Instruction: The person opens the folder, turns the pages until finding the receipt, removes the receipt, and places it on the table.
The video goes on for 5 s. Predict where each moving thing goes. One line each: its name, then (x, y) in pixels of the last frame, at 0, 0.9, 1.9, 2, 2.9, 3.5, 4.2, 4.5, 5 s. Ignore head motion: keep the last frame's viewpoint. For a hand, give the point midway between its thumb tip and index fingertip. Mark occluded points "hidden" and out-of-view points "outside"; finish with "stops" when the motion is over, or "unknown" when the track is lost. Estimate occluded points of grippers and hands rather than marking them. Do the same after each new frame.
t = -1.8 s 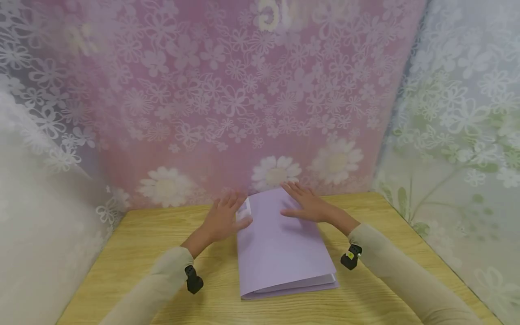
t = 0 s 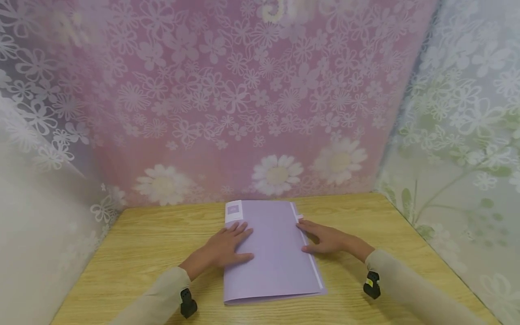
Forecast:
lilac folder: (271, 250) (270, 249) (268, 242) (267, 241) (242, 251) (225, 251) (224, 256) stops

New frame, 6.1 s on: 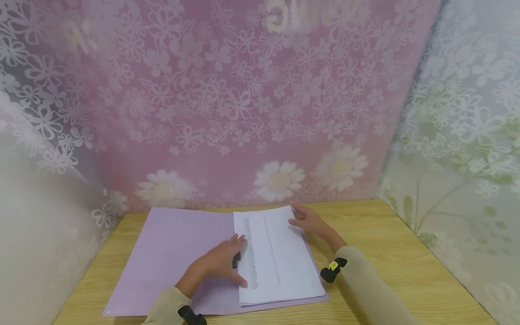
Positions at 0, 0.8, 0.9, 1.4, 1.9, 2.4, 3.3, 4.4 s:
white sheet with a few printed lines: (275, 255) (275, 255) (275, 254) (275, 253) (276, 250) (271, 252) (265, 249) (250, 252)
left hand: (253, 260) (253, 262) (253, 263) (253, 263) (253, 262) (252, 264) (252, 232) (250, 237)
right hand: (296, 212) (294, 211) (294, 212) (293, 212) (297, 213) (292, 230) (275, 235) (264, 243)

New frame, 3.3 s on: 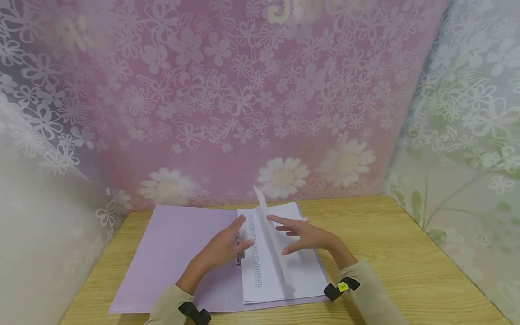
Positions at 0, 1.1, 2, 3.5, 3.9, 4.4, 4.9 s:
white sheet with a few printed lines: (270, 246) (254, 249) (219, 253) (214, 252) stops
white sheet with a few printed lines: (298, 258) (298, 258) (298, 258) (298, 258) (284, 250) (283, 251) (282, 255)
left hand: (256, 229) (254, 234) (248, 247) (252, 249) (251, 250) (248, 252) (246, 253)
right hand: (280, 232) (269, 240) (256, 258) (292, 213) (301, 213) (303, 210) (299, 207)

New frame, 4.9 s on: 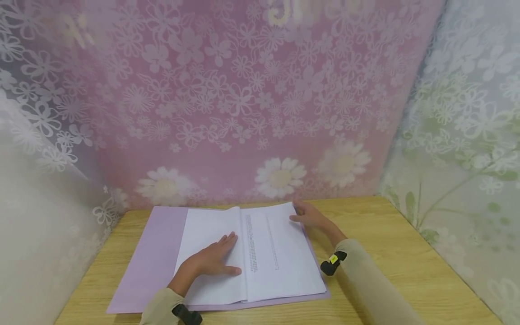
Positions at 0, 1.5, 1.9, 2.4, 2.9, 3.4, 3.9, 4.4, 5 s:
white sheet with a few printed lines: (281, 252) (281, 250) (281, 247) (275, 247) (268, 248) (264, 243) (256, 244) (245, 246) (226, 249)
right hand: (296, 207) (302, 212) (300, 219) (290, 225) (281, 232) (274, 234) (269, 239) (266, 242) (257, 251)

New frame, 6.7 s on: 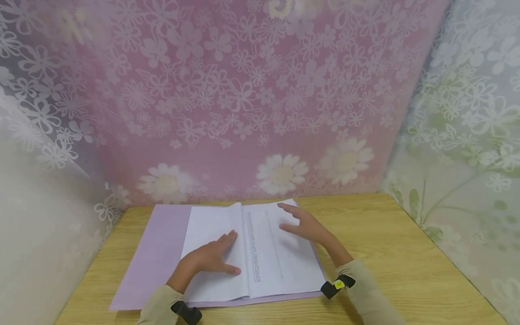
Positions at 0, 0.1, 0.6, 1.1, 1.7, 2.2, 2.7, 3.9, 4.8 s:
white sheet with a few printed lines: (282, 248) (282, 248) (282, 252) (280, 251) (280, 249) (281, 247) (279, 246) (265, 243) (233, 240)
left hand: (244, 250) (244, 250) (244, 251) (244, 251) (244, 251) (243, 250) (244, 250) (246, 242) (227, 220)
right hand: (283, 216) (289, 213) (300, 206) (296, 207) (296, 206) (299, 210) (296, 221) (277, 235) (262, 247)

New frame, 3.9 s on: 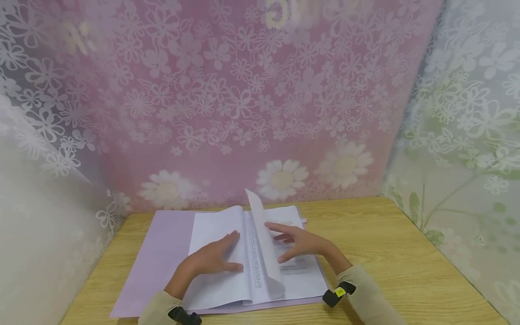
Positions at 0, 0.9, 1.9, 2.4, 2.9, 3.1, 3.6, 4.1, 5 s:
white sheet with a few printed lines: (264, 246) (233, 244) (217, 255) stops
white sheet with dense text: (293, 255) (293, 255) (293, 255) (293, 255) (293, 255) (293, 255) (293, 255) (276, 256) (276, 250)
left hand: (247, 247) (227, 225) (241, 248) (239, 255) stops
right hand: (277, 240) (262, 252) (252, 265) (251, 266) (260, 244) (272, 225) (297, 212) stops

